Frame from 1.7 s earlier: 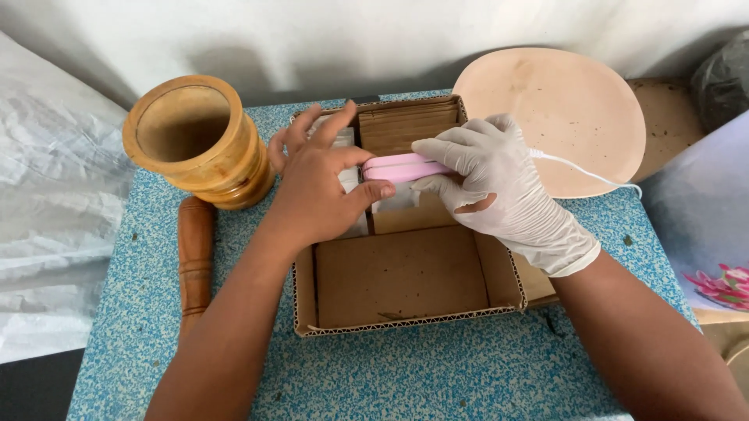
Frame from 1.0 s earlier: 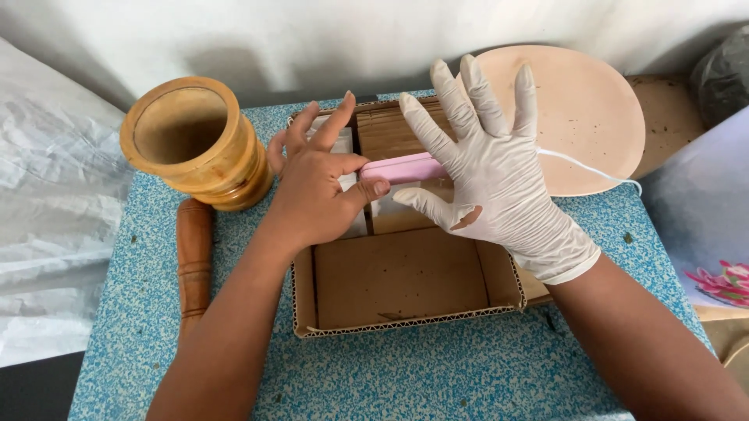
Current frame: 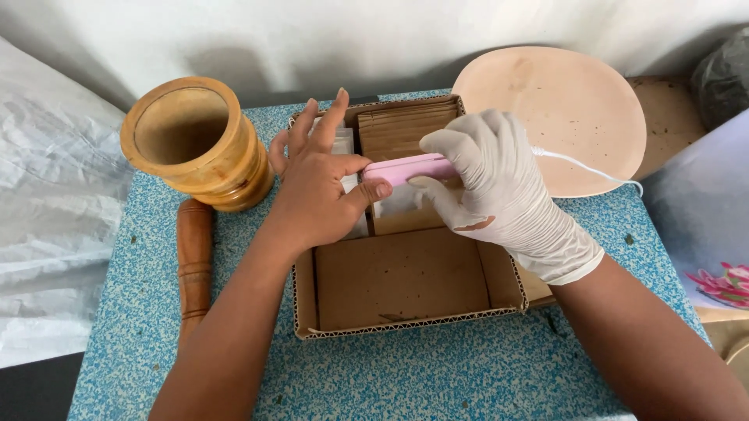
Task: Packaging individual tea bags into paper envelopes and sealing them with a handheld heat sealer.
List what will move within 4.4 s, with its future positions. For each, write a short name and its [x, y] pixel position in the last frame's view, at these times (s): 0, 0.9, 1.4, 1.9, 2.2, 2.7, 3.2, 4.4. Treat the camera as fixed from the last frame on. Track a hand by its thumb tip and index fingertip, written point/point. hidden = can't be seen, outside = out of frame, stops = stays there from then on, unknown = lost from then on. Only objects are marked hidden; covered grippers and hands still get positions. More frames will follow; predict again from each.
right hand: [420, 172]/[431, 145] [422, 182]/[422, 144] [420, 181]/[417, 149] [428, 185]/[426, 156] [433, 181]/[430, 152] [435, 189]/[429, 160] [435, 184]/[433, 154] [443, 181]/[427, 144]

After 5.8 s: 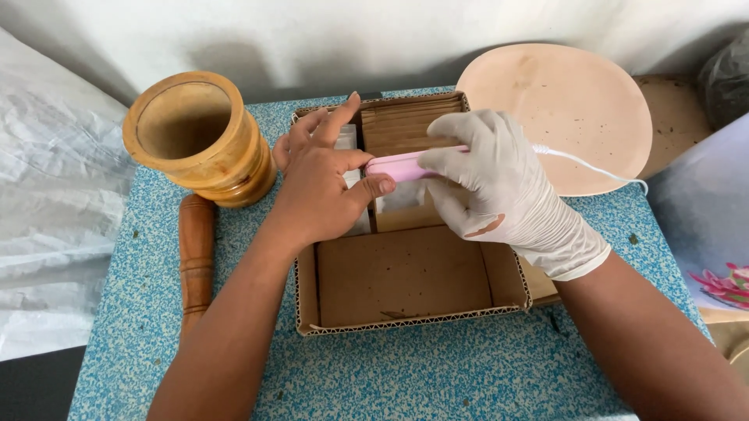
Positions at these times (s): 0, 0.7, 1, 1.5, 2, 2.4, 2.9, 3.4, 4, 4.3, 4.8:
white tea bag: [401, 195] [404, 199] [405, 201] [407, 195] [411, 183] [411, 196] [419, 194] [416, 198] [409, 200] [407, 197] [413, 206]
left hand: [396, 182]/[383, 176] [396, 186]/[385, 186] [403, 196]/[380, 187] [397, 188]/[386, 189] [410, 194]/[380, 154] [405, 187]/[388, 158] [414, 192]/[370, 168] [415, 191]/[396, 174] [397, 207]/[393, 139] [385, 197]/[381, 134] [394, 200]/[387, 147]
right hand: [449, 178]/[427, 162] [424, 174]/[420, 146] [439, 164]/[435, 154] [444, 164]/[441, 166] [440, 161]/[446, 168] [432, 167]/[447, 173] [433, 165]/[449, 185] [433, 165]/[449, 183] [431, 165]/[453, 179] [423, 165]/[452, 174] [423, 166]/[448, 171]

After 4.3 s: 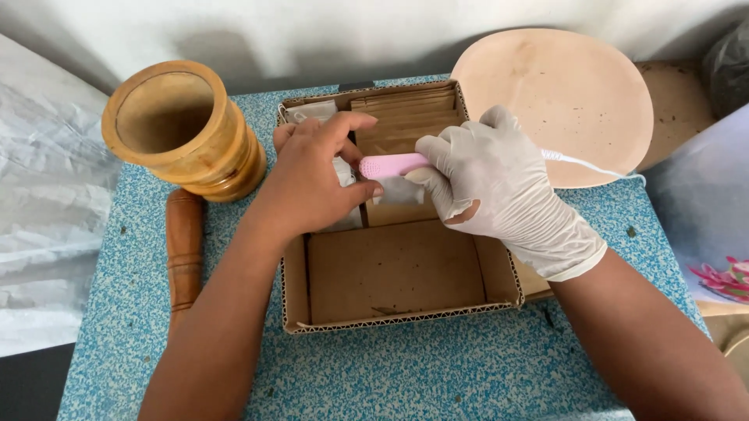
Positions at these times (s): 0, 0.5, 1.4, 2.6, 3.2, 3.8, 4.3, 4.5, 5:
pink handheld heat sealer: [407, 164] [407, 163] [446, 144] [638, 245] [643, 235] [644, 262] stops
brown paper envelope: [531, 280] [531, 280] [531, 280] [531, 280] [530, 253] [578, 200] [454, 126] [387, 139] [385, 118]
left hand: [376, 192]/[372, 126] [385, 196]/[378, 140] [391, 163]/[386, 111] [555, 229]/[566, 212] [516, 188]/[532, 177] [569, 151]/[566, 148] [374, 110]/[364, 67] [390, 213]/[373, 63] [389, 165]/[388, 59]
right hand: [415, 159]/[445, 168] [415, 159]/[441, 164] [451, 167]/[438, 116] [595, 268]/[634, 232] [594, 249]/[617, 240] [586, 215]/[589, 166] [499, 120]/[526, 47] [417, 131]/[430, 65] [396, 141]/[396, 94]

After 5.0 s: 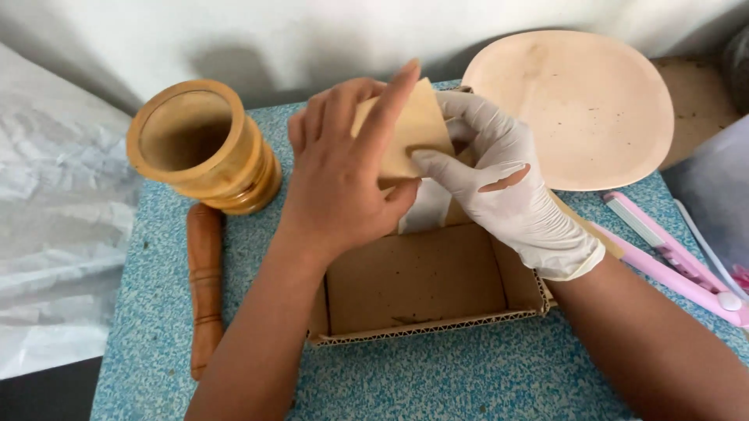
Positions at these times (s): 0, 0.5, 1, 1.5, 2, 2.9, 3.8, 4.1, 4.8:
brown paper envelope: [406, 133] [380, 146] [369, 146] [414, 196] [396, 155] [391, 180] [402, 166] [388, 157] [393, 168]
left hand: [409, 178]/[409, 76] [371, 127]/[329, 62] [342, 126]/[301, 92] [404, 239]/[427, 125] [403, 205]/[375, 99] [404, 216]/[396, 141] [377, 185]/[390, 109] [382, 191]/[366, 116] [405, 204]/[388, 125]
right hand: [417, 155]/[415, 108] [428, 145]/[439, 88] [426, 150]/[428, 101] [422, 152]/[434, 97] [424, 154]/[423, 105] [411, 161]/[430, 153] [422, 152]/[440, 169] [417, 166]/[422, 143] [422, 166]/[420, 160]

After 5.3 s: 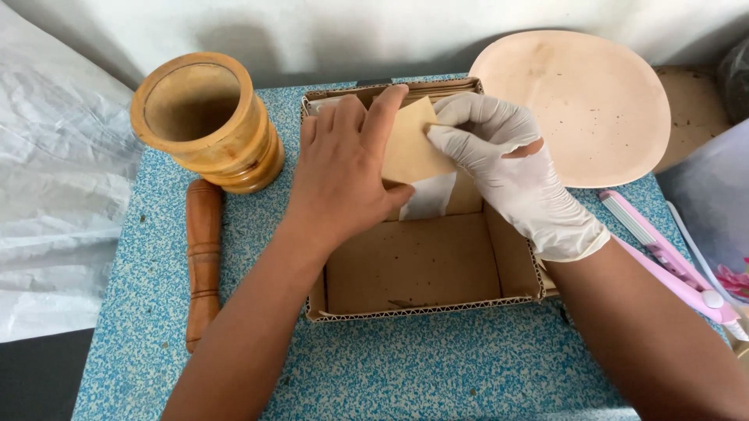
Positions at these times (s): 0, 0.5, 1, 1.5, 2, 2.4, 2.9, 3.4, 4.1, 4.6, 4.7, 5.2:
left hand: [410, 191]/[399, 95] [410, 183]/[400, 89] [404, 184]/[398, 76] [403, 190]/[396, 75] [402, 190]/[392, 88] [401, 198]/[393, 93] [411, 203]/[406, 100] [408, 200]/[405, 88] [402, 196]/[392, 84] [403, 199]/[387, 85] [403, 200]/[389, 85] [405, 205]/[391, 91]
right hand: [436, 130]/[439, 131] [421, 153]/[431, 140] [431, 136]/[435, 131] [430, 160]/[419, 142] [422, 159]/[411, 141] [426, 146]/[427, 166] [425, 152]/[411, 146] [424, 149]/[405, 138] [434, 119]/[472, 164] [432, 128]/[410, 124] [429, 135]/[411, 125] [437, 131]/[416, 125]

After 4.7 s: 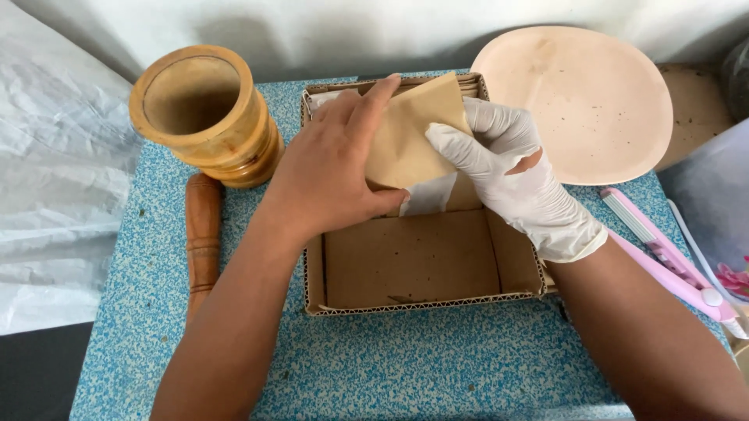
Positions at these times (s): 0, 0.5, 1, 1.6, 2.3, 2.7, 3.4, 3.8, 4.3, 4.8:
brown paper envelope: [408, 134] [409, 138] [410, 132] [401, 147] [408, 159] [408, 166] [400, 154] stops
left hand: [405, 196]/[392, 80] [407, 201]/[395, 86] [417, 187]/[389, 76] [427, 203]/[390, 102] [430, 213]/[384, 103] [432, 223]/[392, 111] [424, 204]/[383, 113] [429, 202]/[381, 109] [427, 196]/[382, 115] [428, 203]/[382, 115]
right hand: [433, 131]/[414, 121] [440, 127]/[419, 121] [425, 138]/[421, 144] [422, 158]/[422, 145] [434, 136]/[409, 130] [429, 142]/[414, 142] [444, 147]/[430, 148] [460, 168]/[438, 165] [443, 163]/[445, 168] [431, 171]/[453, 172]

